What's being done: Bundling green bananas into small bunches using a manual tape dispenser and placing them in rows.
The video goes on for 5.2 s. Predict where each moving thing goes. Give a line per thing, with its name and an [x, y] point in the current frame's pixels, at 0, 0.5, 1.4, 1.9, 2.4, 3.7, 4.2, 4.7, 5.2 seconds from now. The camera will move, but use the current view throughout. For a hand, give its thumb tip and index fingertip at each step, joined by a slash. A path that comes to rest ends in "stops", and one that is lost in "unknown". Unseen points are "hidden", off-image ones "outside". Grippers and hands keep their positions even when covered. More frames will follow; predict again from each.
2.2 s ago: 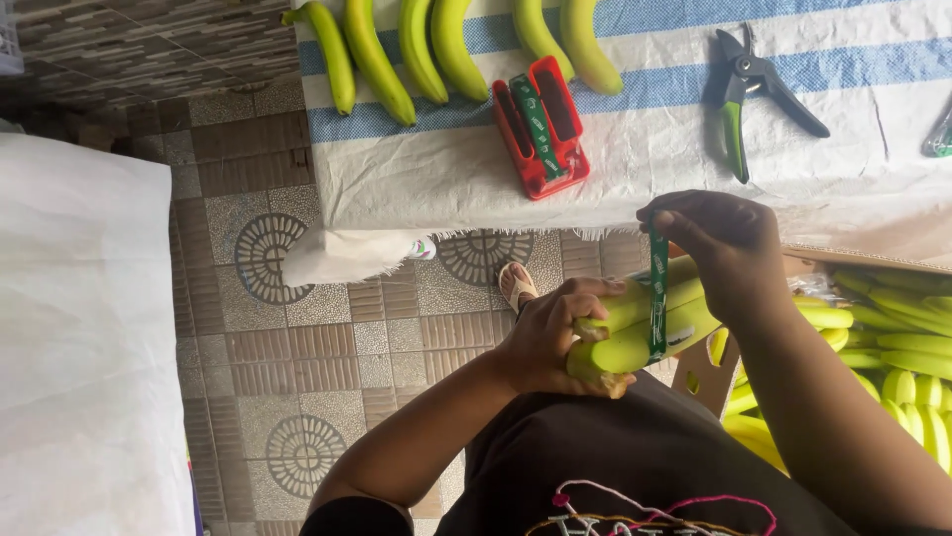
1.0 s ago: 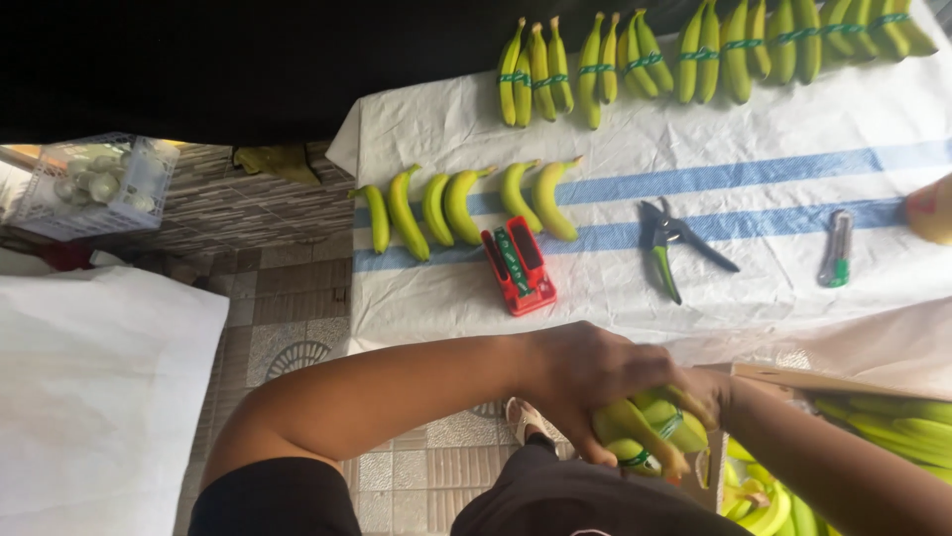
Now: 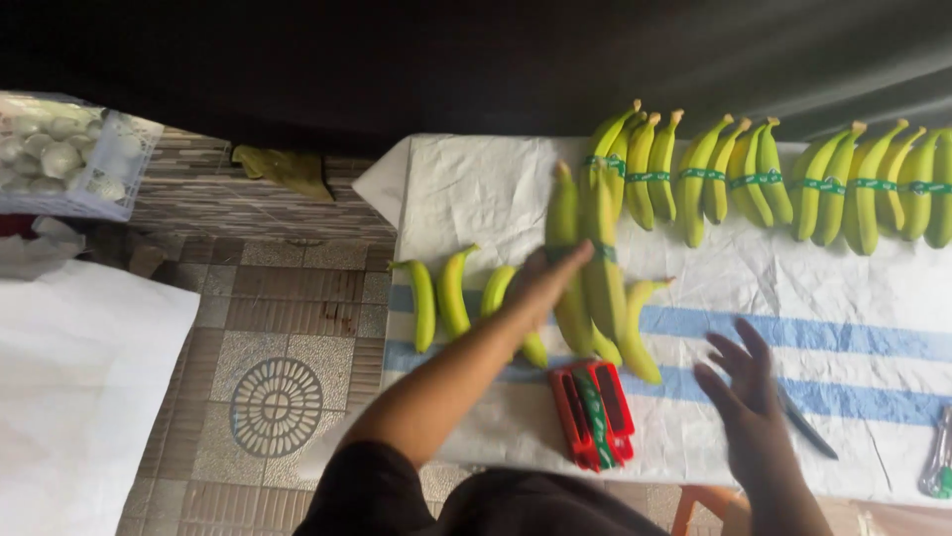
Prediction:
pair of green bananas: [583, 256] [563, 166] [552, 166] [552, 166] [552, 166] [552, 166] [552, 166] [552, 166] hidden
pair of green bananas: [620, 328] [620, 328] [620, 328] [620, 328] [611, 307] [630, 324] [616, 399] [638, 511] [634, 528]
left hand: [600, 242]/[579, 253] [579, 165]/[553, 169] [470, 291]/[410, 285] [462, 310]/[402, 288] [599, 296]/[573, 277] [641, 332]/[626, 262] [601, 444]/[610, 345] outside/[606, 449] outside/[577, 491]

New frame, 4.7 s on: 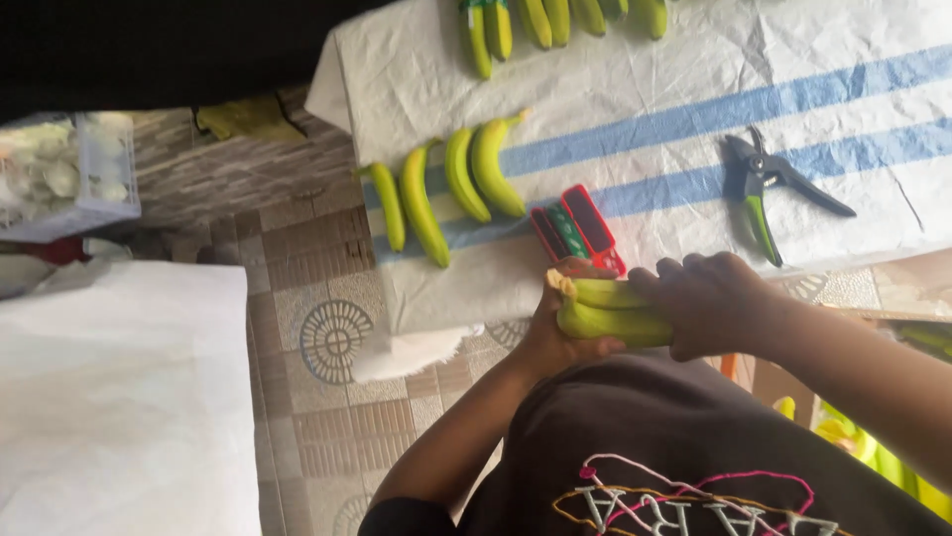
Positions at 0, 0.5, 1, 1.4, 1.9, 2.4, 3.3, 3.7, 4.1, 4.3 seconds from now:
pair of green bananas: [616, 311] [631, 339] [613, 363] [616, 367] [615, 370] [622, 330] [618, 317] [642, 328] stops
left hand: [613, 350]/[579, 267] [614, 358]/[581, 324] [612, 374]/[584, 337] [610, 380]/[580, 332] [606, 388]/[575, 337] [615, 357]/[577, 314] [613, 340]/[576, 306] [629, 352]/[587, 314] stops
right hand: [690, 340]/[649, 287] [635, 296]/[633, 258] [674, 360]/[629, 329] [672, 359]/[628, 336] [671, 356]/[631, 337] [607, 260]/[615, 257] [732, 438]/[733, 446] [713, 423]/[714, 432] [640, 334]/[645, 334] [639, 323]/[643, 322]

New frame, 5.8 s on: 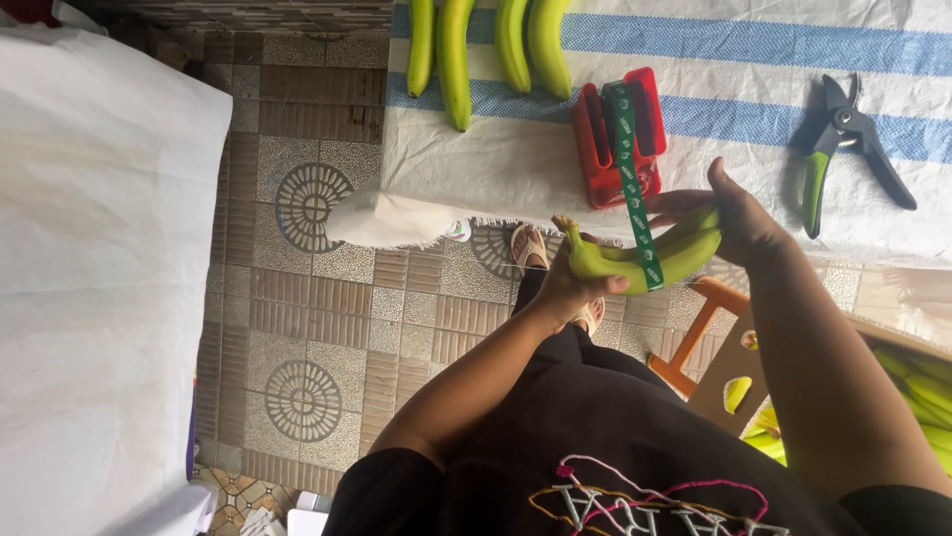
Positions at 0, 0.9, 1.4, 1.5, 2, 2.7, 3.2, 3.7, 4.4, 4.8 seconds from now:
pair of green bananas: [649, 258] [638, 274] [648, 299] [659, 309] [708, 367] [712, 209] outside outside outside outside
pair of green bananas: [530, 39] [530, 39] [530, 39] [530, 39] [530, 39] [530, 39] [530, 39] [530, 39] [536, 35] outside
left hand: [628, 283]/[609, 247] [619, 296]/[590, 254] [619, 336]/[604, 273] [625, 349]/[620, 289] [679, 412]/[727, 358] [737, 163]/[724, 139] outside outside [553, 20]/outside outside
right hand: [720, 160]/[644, 207] [624, 202]/[633, 197] [655, 234]/[657, 237] [665, 249]/[667, 253] [707, 291]/[688, 298] [737, 176]/[672, 198] [793, 168]/[768, 154] unknown

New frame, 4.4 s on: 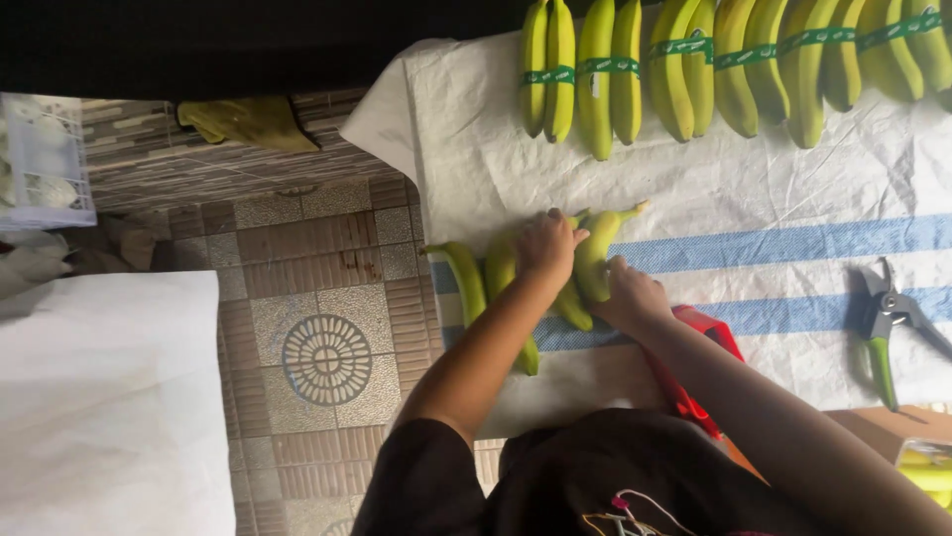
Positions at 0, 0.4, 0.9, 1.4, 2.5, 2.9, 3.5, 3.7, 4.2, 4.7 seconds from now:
pair of green bananas: [582, 270] [589, 272] [652, 394] [788, 511] outside outside outside outside outside outside
green and black pruning shears: [890, 307] [890, 307] [890, 307] [890, 307] outside outside [917, 417] [870, 330] [888, 337] [888, 337]
left hand: [584, 239]/[557, 227] [567, 266]/[556, 233] [621, 330]/[606, 286] [762, 479]/[751, 417] outside outside outside/[911, 514] outside/[808, 488] outside/[831, 495] outside/[744, 502]
right hand: [582, 310]/[612, 273] [612, 303]/[622, 274] [631, 433]/[635, 352] [814, 442]/[778, 396] outside outside [879, 469]/[933, 439] [838, 379]/[905, 344] outside/[782, 479] outside/[786, 511]

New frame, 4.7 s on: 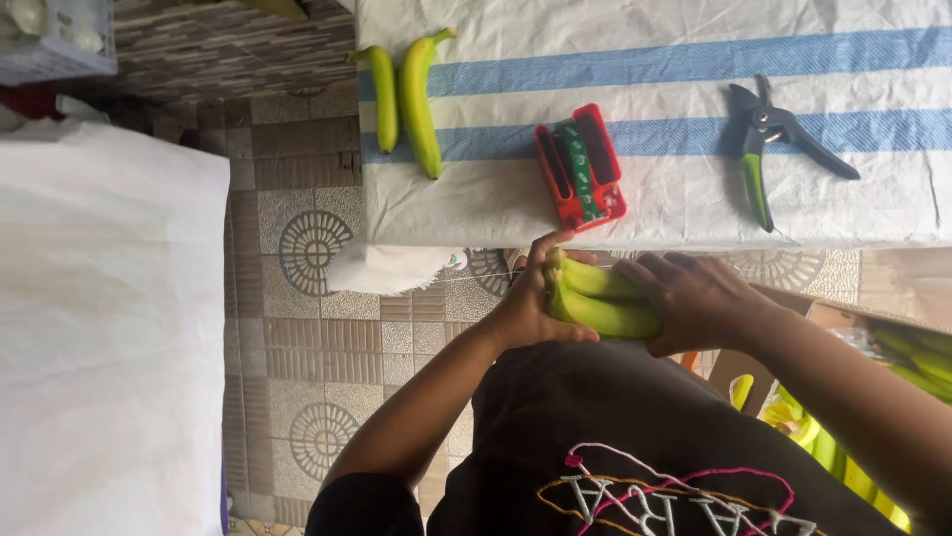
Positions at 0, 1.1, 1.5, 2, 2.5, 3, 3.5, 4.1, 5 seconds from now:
pair of green bananas: [604, 301] [606, 266] [613, 253] [643, 281] [636, 284] [647, 285] [627, 295] [635, 309] [669, 350]
left hand: [595, 343]/[573, 243] [602, 292]/[563, 241] [600, 284]/[560, 242] [626, 311]/[578, 268] [623, 313]/[577, 282] [636, 309]/[588, 279] [615, 318]/[581, 289] [628, 334]/[586, 299] [649, 386]/[631, 331]
right hand: [652, 344]/[621, 268] [605, 216]/[614, 214] [714, 398]/[717, 419] [663, 361]/[668, 367] [623, 272]/[619, 282] [641, 260]/[614, 280] [732, 195]/[687, 207] [605, 219]/[615, 216] [667, 257]/[665, 257]

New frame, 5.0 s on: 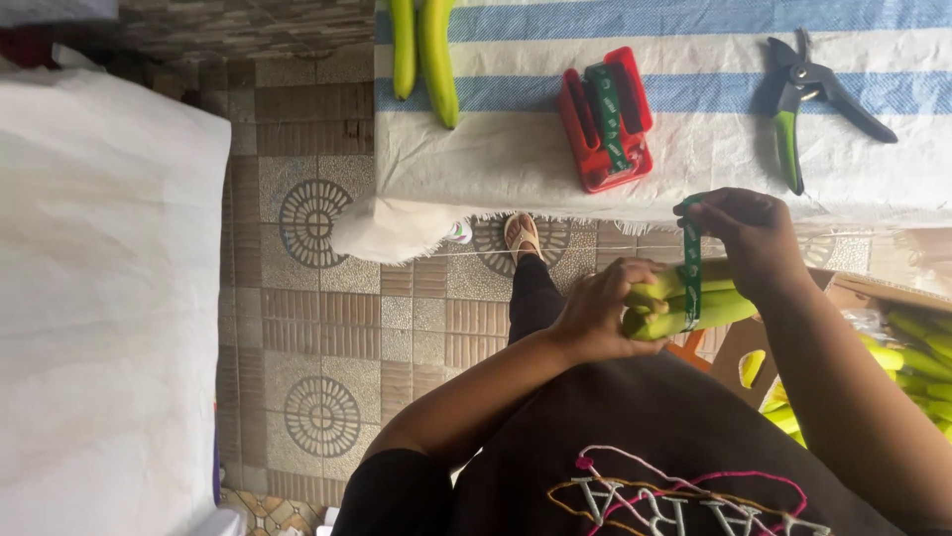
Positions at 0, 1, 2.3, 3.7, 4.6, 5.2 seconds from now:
pair of green bananas: [689, 299] [693, 246] outside outside stops
pair of green bananas: [421, 52] [421, 52] [421, 52] [462, 68] outside outside
left hand: [662, 342]/[648, 282] [619, 264]/[694, 128] outside [453, 68]/[427, 58] outside outside
right hand: [690, 208]/[686, 209] [671, 215]/[631, 246] [729, 141]/[733, 127] [475, 97]/[504, 77] [390, 47]/outside [411, 83]/outside

